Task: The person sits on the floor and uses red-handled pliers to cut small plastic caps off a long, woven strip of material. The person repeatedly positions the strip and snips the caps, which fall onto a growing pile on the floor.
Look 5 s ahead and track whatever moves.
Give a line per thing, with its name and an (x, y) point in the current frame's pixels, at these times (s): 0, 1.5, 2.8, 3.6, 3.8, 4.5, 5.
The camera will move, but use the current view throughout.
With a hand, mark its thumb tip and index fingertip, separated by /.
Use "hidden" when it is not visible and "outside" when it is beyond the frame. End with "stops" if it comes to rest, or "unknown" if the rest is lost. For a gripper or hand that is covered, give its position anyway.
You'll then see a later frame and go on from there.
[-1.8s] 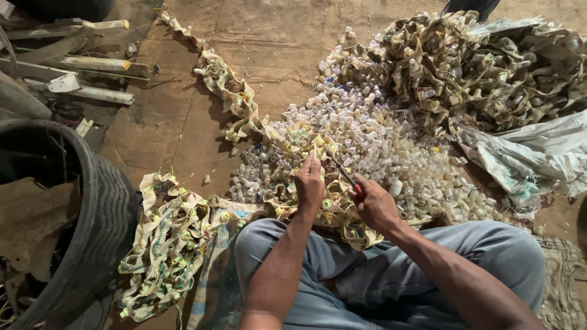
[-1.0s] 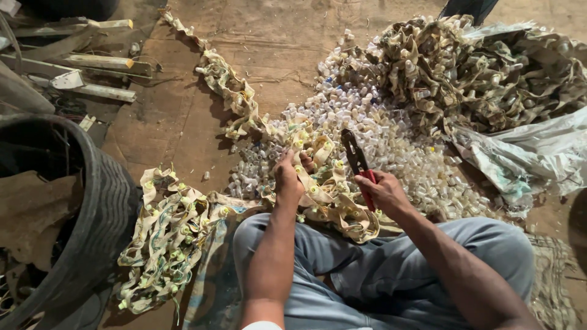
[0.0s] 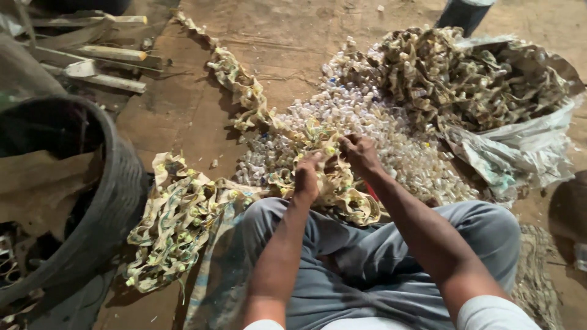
red-handled pliers: (370, 189) (365, 162) (342, 145) (352, 144) (358, 140) (367, 127) (369, 128)
long woven strip with plastic caps: (328, 158) (332, 155) (317, 125) (319, 129) (317, 131) (333, 135) (333, 135)
left hand: (316, 153)/(322, 150) (327, 154)/(325, 144) (319, 137)/(318, 134) (317, 133)/(314, 137) (316, 132)/(311, 139) (334, 159)/(334, 154) (331, 154)/(330, 137)
right hand: (342, 140)/(340, 143) (364, 168)/(369, 175) (348, 169)/(354, 166) (356, 161)/(361, 168) (362, 159)/(362, 160) (361, 153)/(353, 146) (358, 155)/(362, 146)

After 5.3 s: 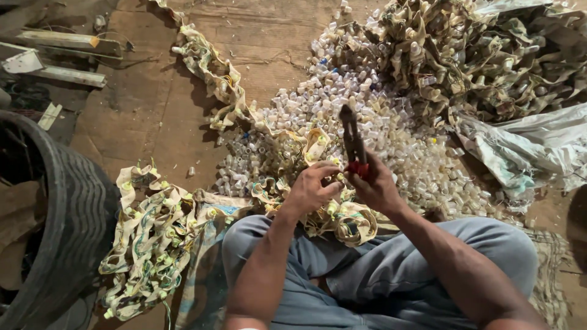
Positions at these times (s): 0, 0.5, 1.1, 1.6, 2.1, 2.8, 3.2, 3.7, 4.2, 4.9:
red-handled pliers: (354, 147) (366, 143) (370, 147) (383, 151) (353, 169) (350, 171) (347, 173) (347, 174) (345, 174) (358, 164)
long woven strip with plastic caps: (326, 167) (331, 170) (320, 159) (317, 157) (315, 152) (316, 153) (316, 152) (316, 151) (316, 151) (312, 153)
left hand: (340, 185)/(337, 169) (344, 178)/(337, 164) (323, 166)/(317, 151) (317, 160)/(310, 148) (316, 158)/(308, 146) (312, 164)/(312, 147) (313, 163)/(313, 144) (311, 166)/(314, 144) (313, 167)/(316, 143) (306, 165)/(299, 133)
right hand: (348, 175)/(353, 148) (357, 165)/(361, 148) (368, 174)/(370, 152) (372, 184)/(372, 178) (368, 196)/(365, 185) (366, 198)/(360, 178) (364, 200)/(358, 184) (363, 199)/(358, 186) (354, 193)/(357, 177) (361, 181)/(362, 183)

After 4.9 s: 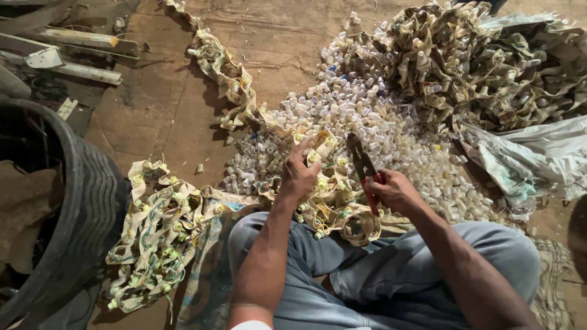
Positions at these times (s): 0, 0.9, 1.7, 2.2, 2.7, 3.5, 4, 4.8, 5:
red-handled pliers: (364, 169) (394, 184) stops
long woven strip with plastic caps: (320, 154) (319, 174) (374, 158) (348, 180) (307, 206) (379, 192) (382, 187) (382, 191) (383, 197)
left hand: (314, 165)/(308, 135) (359, 196)/(362, 167) (315, 200)/(317, 194) (136, 212)/(95, 196) (143, 258)/(133, 246) (304, 196)/(302, 189) (179, 199)/(169, 180) (125, 266)/(102, 253) (205, 270)/(187, 253)
right hand: (367, 184)/(368, 185) (361, 187)/(349, 171) (427, 135)/(424, 120) (445, 128)/(444, 113) (374, 176)/(369, 159) (403, 202)/(381, 170) (400, 182)/(396, 151) (394, 182)/(385, 163) (388, 180)/(383, 167)

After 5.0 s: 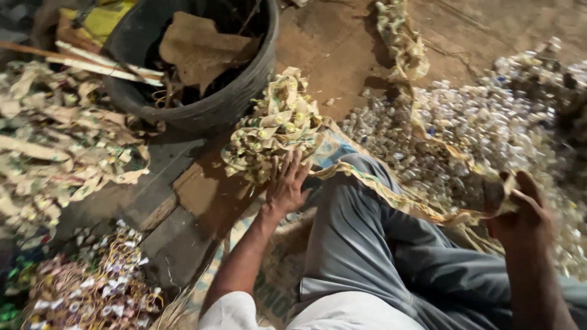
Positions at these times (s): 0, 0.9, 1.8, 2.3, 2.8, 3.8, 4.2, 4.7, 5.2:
long woven strip with plastic caps: (495, 206) (481, 179) (467, 154) (468, 155) (472, 161) (463, 160) (467, 159) (460, 163) (460, 156)
left hand: (302, 180)/(298, 159) (472, 157)/(475, 155) (471, 150)/(463, 152) (466, 153)/(458, 154) (474, 161)/(468, 164) (460, 155)/(456, 158) (461, 156)/(457, 160) (464, 157)/(460, 157) (452, 154)/(448, 157)
right hand: (512, 192)/(513, 179) (487, 218)/(488, 203) (477, 165)/(474, 161) (480, 162)/(475, 162) (499, 157)/(491, 156) (472, 167)/(476, 153) (482, 159)/(477, 159) (501, 161)/(507, 146) (471, 165)/(471, 159)

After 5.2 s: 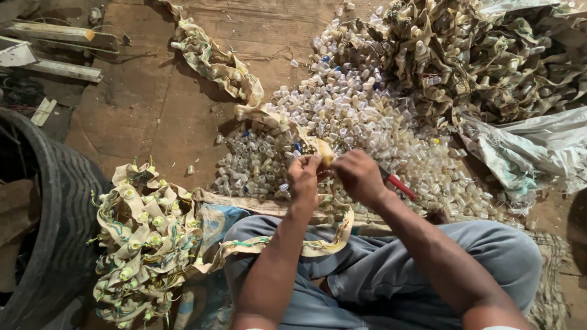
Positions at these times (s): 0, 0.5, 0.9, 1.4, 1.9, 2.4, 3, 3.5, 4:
long woven strip with plastic caps: (324, 159) (328, 162) (322, 164) (325, 165) (338, 171) (331, 158) (344, 169) (329, 161) (333, 163)
left hand: (319, 156)/(318, 160) (325, 158)/(325, 151) (319, 158)/(317, 152) (320, 158)/(317, 152) (333, 169)/(340, 163) (329, 158)/(333, 156) (342, 178)/(346, 176) (322, 155)/(321, 151) (328, 157)/(329, 158)
right hand: (336, 170)/(331, 165) (342, 157)/(339, 160) (335, 171)/(336, 168) (337, 165)/(336, 164) (342, 147)/(333, 157) (339, 167)/(333, 159) (347, 154)/(340, 149) (336, 165)/(339, 148) (338, 162)/(339, 160)

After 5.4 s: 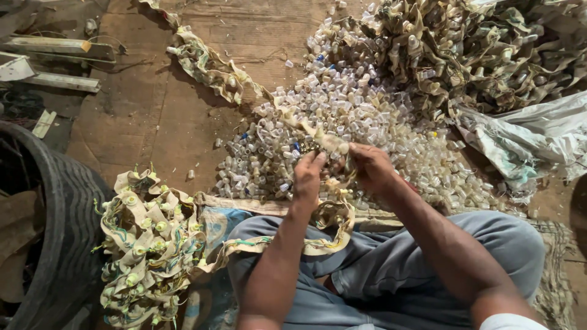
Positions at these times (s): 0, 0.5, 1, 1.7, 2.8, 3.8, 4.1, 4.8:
long woven strip with plastic caps: (334, 152) (328, 160) (326, 160) (332, 163) (326, 163) (336, 163) (331, 165) (328, 165)
left hand: (322, 155)/(328, 160) (329, 155)/(328, 165) (324, 153)/(323, 172) (334, 171)/(332, 183) (321, 156)/(321, 161) (336, 174)/(335, 178) (330, 162)/(329, 166) (327, 160)/(327, 164)
right hand: (350, 145)/(339, 151) (339, 154)/(339, 163) (338, 158)/(336, 159) (348, 148)/(350, 144) (332, 166)/(336, 157) (342, 149)/(337, 154) (339, 155)/(338, 158) (341, 159)/(335, 156)

